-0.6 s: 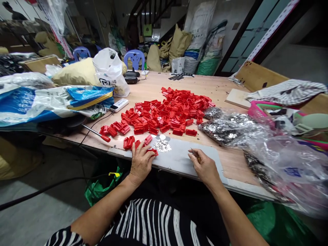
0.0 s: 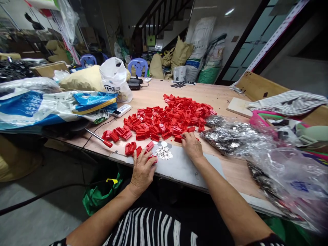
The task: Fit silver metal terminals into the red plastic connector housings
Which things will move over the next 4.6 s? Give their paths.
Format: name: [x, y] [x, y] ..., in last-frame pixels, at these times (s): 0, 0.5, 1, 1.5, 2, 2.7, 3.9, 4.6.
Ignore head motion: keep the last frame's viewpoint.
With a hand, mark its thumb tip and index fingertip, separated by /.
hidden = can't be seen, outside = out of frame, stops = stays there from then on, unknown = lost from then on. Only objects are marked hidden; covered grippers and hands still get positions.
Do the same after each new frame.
red connector housing: [179, 139] [175, 160] [174, 172] [172, 172] [172, 175] [173, 175] [168, 176] [166, 168]
small yellow-handled screwdriver: [191, 160] [187, 158] [211, 167] [201, 170] [184, 175] [187, 172] [183, 164] [180, 155]
left hand: [154, 167]/[159, 160] [171, 177]/[169, 157] [174, 176]/[172, 165] [174, 176]/[174, 168] [173, 177]/[176, 171] [172, 178]/[176, 172] [170, 180]/[167, 171] [168, 172]/[167, 163]
right hand: [183, 139]/[181, 136] [180, 157]/[179, 158] [204, 168]/[204, 165] [194, 169]/[193, 169] [180, 174]/[177, 175] [179, 173]/[181, 173] [175, 168]/[173, 163] [175, 157]/[174, 157]

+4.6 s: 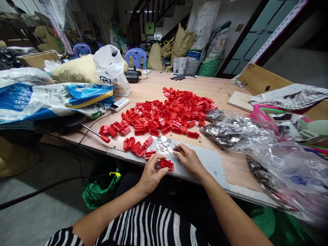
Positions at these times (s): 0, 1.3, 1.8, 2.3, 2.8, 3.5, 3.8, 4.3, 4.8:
red connector housing: [167, 165] [171, 166] [171, 164] [170, 165] [171, 165] [171, 168] [168, 168] [158, 169] hidden
small yellow-handled screwdriver: [180, 150] [185, 170] [183, 170] [179, 170] [180, 169] [181, 170] [179, 169] [167, 165] hidden
left hand: [168, 168]/[167, 159] [177, 173]/[173, 156] [175, 171]/[178, 160] [175, 171]/[177, 160] [176, 172]/[176, 163] [167, 159]/[173, 163] [165, 159]/[170, 163] [155, 160]/[157, 163] [110, 164]/[111, 157]
right hand: [175, 152]/[174, 152] [177, 174]/[176, 168] [182, 171]/[179, 170] [182, 172]/[178, 172] [181, 170]/[176, 169] [180, 175]/[173, 162] [176, 174]/[169, 163] [165, 166]/[158, 165] [150, 159]/[148, 151]

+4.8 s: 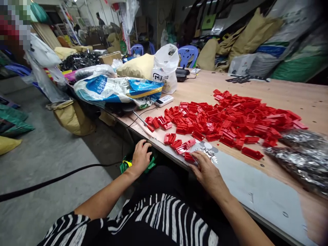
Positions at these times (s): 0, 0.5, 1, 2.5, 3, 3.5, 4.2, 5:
bunch of red connector housings: [183, 146] [183, 146] [183, 146] [157, 152] hidden hidden hidden hidden
bunch of red connector housings: [170, 139] [170, 139] [170, 139] [170, 139] [163, 136] [156, 149] hidden hidden
left hand: [150, 152]/[153, 147] [156, 167]/[160, 161] unknown
right hand: [192, 163]/[190, 153] [192, 161]/[188, 158] [164, 154]/[158, 150] [159, 159]/[155, 152] [161, 143]/[159, 132] [157, 157]/[152, 145] [181, 147]/[177, 138] [262, 183]/[259, 180]

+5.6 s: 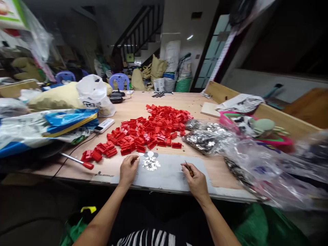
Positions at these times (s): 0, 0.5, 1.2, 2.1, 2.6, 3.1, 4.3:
clear plastic bag of metal terminals: [204, 141] [204, 141] [207, 143] [202, 147] [199, 148] hidden [200, 148]
right hand: [183, 167]/[182, 165] [188, 167]/[185, 165] [223, 145]/[226, 144] [208, 152]/[205, 151] [200, 153]/[202, 144] unknown

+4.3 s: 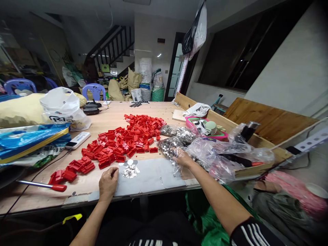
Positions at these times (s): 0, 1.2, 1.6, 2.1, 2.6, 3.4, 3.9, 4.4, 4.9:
handful of silver metal terminals: hidden hidden hidden hidden [178, 152] [173, 165] [154, 166] [151, 167] [154, 168]
right hand: [173, 158]/[171, 150] [169, 159]/[171, 148] [167, 149]/[172, 143] [168, 148]/[170, 144] [175, 152]/[176, 149] [174, 166]/[173, 161] [157, 169]/[153, 163] [152, 171]/[151, 162] [164, 164]/[159, 160]

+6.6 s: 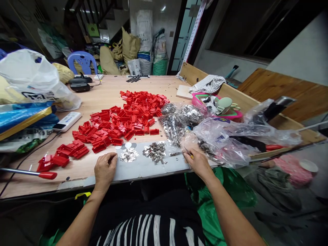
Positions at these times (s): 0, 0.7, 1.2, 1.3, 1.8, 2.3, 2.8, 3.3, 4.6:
small yellow-handled screwdriver: [190, 154] [188, 151] [187, 148] [188, 146] hidden hidden hidden hidden hidden
right hand: [185, 154]/[185, 156] [172, 157]/[171, 154] [180, 146]/[179, 147] [183, 144]/[181, 143] [181, 136]/[180, 133] [175, 138]/[177, 131] [176, 138]/[178, 134] [182, 135]/[182, 134] [156, 152]/[154, 145]

